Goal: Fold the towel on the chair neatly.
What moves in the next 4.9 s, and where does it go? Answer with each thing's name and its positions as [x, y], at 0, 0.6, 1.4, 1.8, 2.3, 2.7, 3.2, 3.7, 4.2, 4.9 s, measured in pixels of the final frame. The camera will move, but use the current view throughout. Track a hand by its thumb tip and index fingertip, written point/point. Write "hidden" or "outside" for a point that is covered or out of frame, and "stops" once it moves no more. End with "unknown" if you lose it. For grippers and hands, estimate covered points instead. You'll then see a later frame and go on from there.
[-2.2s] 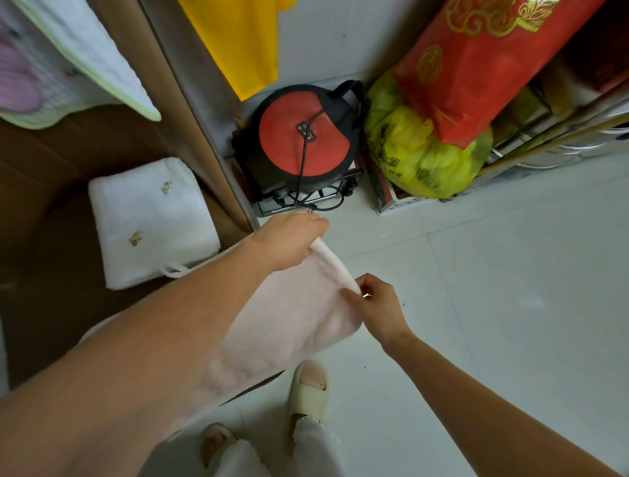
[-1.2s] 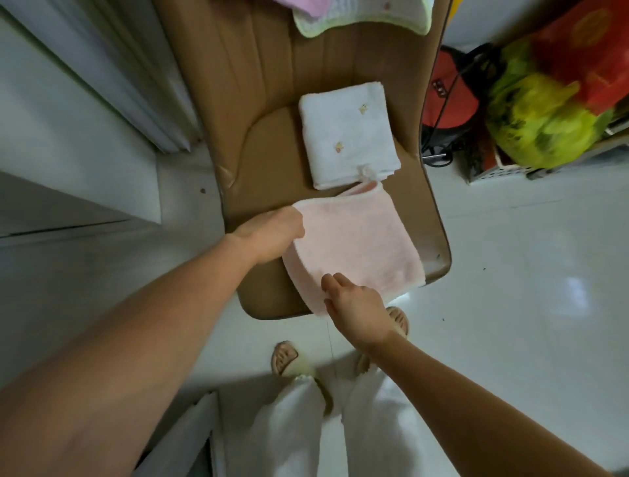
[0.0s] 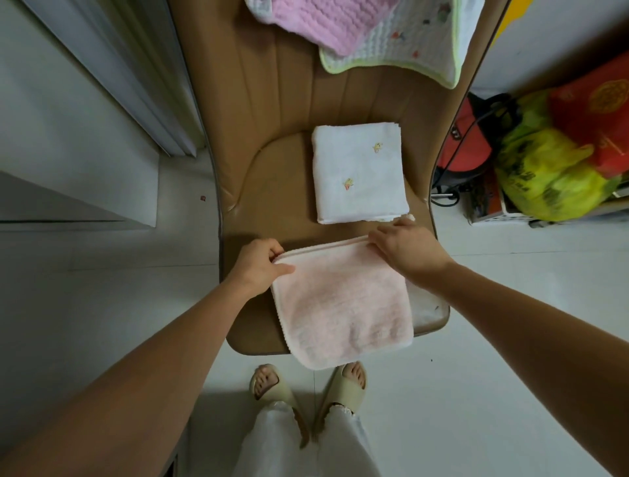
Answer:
pale peach-pink towel with hanging loop: [344, 300] [326, 270] [325, 295] [295, 294] [281, 288] [278, 304] [283, 280] [279, 281] [275, 286] [274, 284]
left hand: [295, 265]/[285, 255] [270, 255]/[265, 274] [280, 313]/[269, 310] [251, 289]/[268, 302] [251, 293]/[264, 304] [271, 308]/[267, 291] [268, 321]/[270, 301] [245, 298]/[256, 291] [254, 277]/[259, 257] [227, 274]/[222, 277]
right hand: [378, 247]/[382, 243] [387, 269]/[395, 269] [367, 311]/[381, 310] [303, 315]/[309, 270] [263, 315]/[262, 294] [292, 263]/[262, 259] [333, 309]/[330, 285] [336, 286]/[324, 289] [302, 284]/[297, 261] [278, 293]/[282, 261]

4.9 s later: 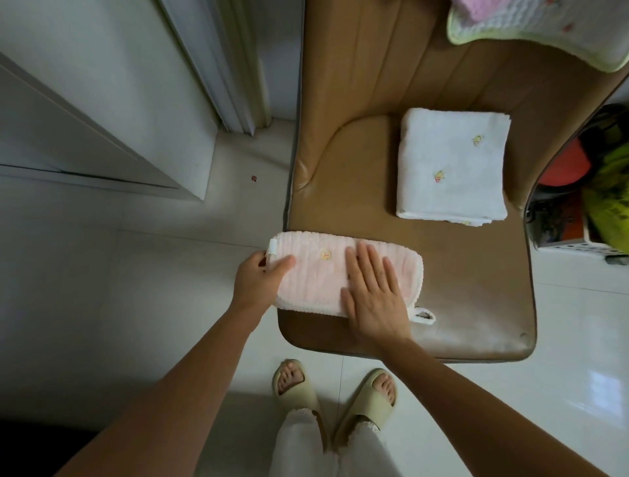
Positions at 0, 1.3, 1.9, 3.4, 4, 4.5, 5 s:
pale peach-pink towel with hanging loop: [339, 275] [416, 240] [402, 280] [378, 258] [354, 198] [350, 201] [365, 200]
left hand: [290, 255]/[282, 258] [412, 267]/[394, 237] [377, 276]/[386, 247] [332, 220]/[324, 215] [327, 179]/[316, 174] [336, 175]/[321, 176] [405, 16]/[394, 39]
right hand: [344, 286]/[351, 252] [420, 258]/[437, 236] [485, 282]/[460, 235] [423, 311]/[392, 279] [370, 183]/[371, 162] [355, 191]/[363, 163] outside

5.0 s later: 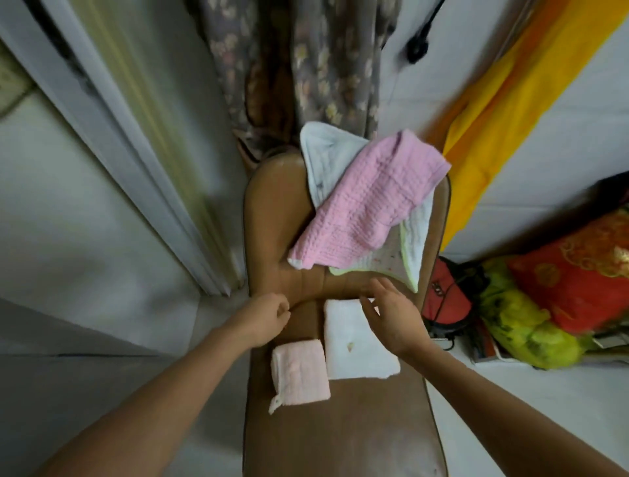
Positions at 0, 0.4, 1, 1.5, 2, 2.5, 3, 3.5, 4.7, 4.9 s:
bright pink muslin towel: [371, 199] [384, 191] [393, 178] [318, 309] outside outside outside outside [371, 449] [370, 445]
left hand: [289, 310]/[288, 313] [373, 162]/[358, 149] [382, 124]/[381, 131] [336, 271]/[327, 306] outside outside outside outside [337, 466]/[336, 456] [342, 454]/[345, 441]
right hand: [361, 296]/[360, 293] [429, 143]/[403, 126] [423, 117]/[412, 110] [422, 257]/[444, 245] outside outside outside outside [426, 464]/[424, 462] [442, 446]/[452, 440]

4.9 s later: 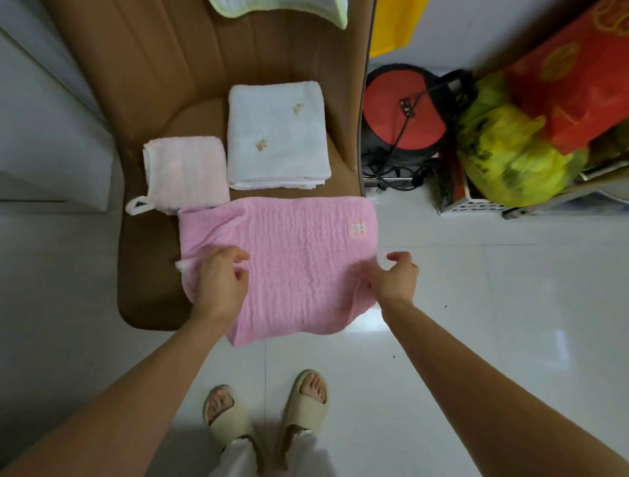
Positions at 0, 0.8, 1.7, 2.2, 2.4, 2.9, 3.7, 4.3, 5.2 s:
bright pink muslin towel: [287, 266] [242, 270] [228, 273] [209, 280] [210, 279] [173, 306] outside [118, 334] [266, 289]
left hand: [241, 268]/[247, 256] [194, 271]/[176, 267] [191, 317]/[194, 313] [191, 334]/[188, 327] [171, 339]/[164, 330] [105, 341]/[119, 320] outside outside [213, 345]/[199, 351]
right hand: [370, 261]/[386, 257] [248, 247]/[262, 275] [226, 289]/[227, 297] [202, 304]/[202, 310] [203, 308]/[194, 301] [195, 283]/[170, 281] [78, 61]/[76, 76] [342, 196]/[300, 210] [316, 317]/[321, 318]

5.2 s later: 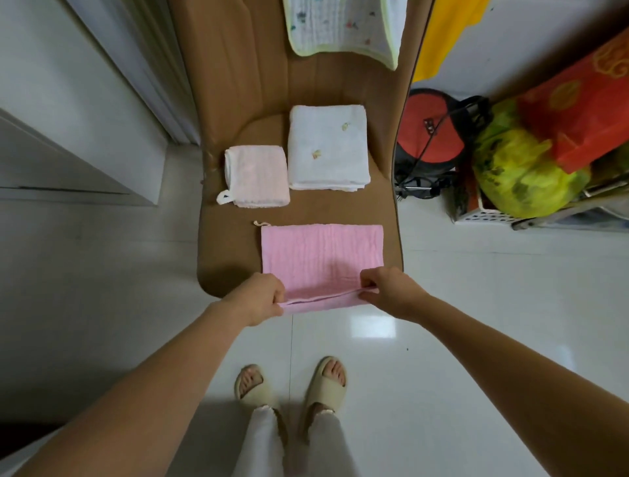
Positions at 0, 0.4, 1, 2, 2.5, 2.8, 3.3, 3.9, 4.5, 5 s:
bright pink muslin towel: [322, 266] [323, 255] [320, 247] [322, 244] [317, 245] [297, 253] [304, 248] [320, 248] [299, 249] [282, 252]
left hand: [280, 307]/[274, 308] [279, 229]/[275, 235] [281, 217]/[271, 216] [297, 235]/[284, 211] [275, 224]/[269, 235] [248, 233]/[246, 242] [258, 222]/[257, 223] [290, 234]/[288, 235] [292, 243]/[293, 237] [284, 240]/[282, 234]
right hand: [360, 290]/[364, 292] [360, 224]/[357, 229] [352, 216]/[354, 216] [353, 230]/[364, 207] [322, 241]/[323, 216] [304, 253]/[303, 228] [350, 234]/[363, 222] [339, 231]/[358, 217] [306, 236]/[309, 240] [298, 267]/[278, 250]

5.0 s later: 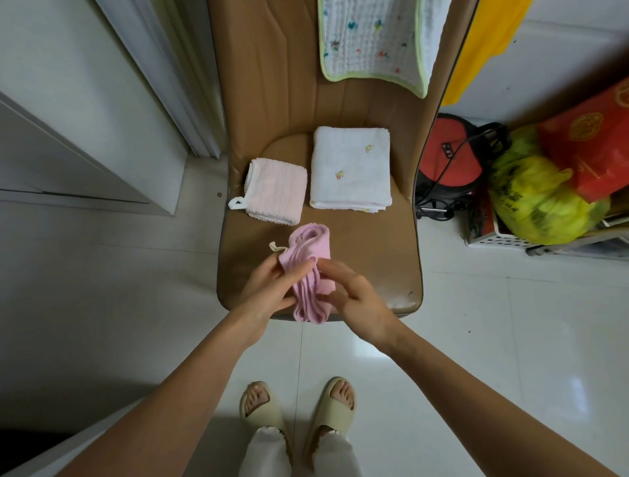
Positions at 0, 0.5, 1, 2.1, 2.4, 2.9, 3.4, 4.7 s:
bright pink muslin towel: [310, 272] [300, 263] [289, 277] [281, 293] [296, 279] [285, 288] [299, 262] [275, 182]
left hand: [314, 261]/[308, 254] [303, 278]/[289, 258] [269, 282]/[275, 266] [257, 259]/[266, 254] [263, 251]/[268, 247] [264, 278]/[269, 284] [271, 228]/[271, 221] [252, 150]/[252, 166]
right hand: [325, 289]/[306, 271] [338, 309]/[295, 278] [330, 290]/[321, 272] [307, 264]/[335, 275] [312, 242]/[324, 245] [313, 282]/[289, 254] [319, 224]/[307, 250] [291, 143]/[291, 162]

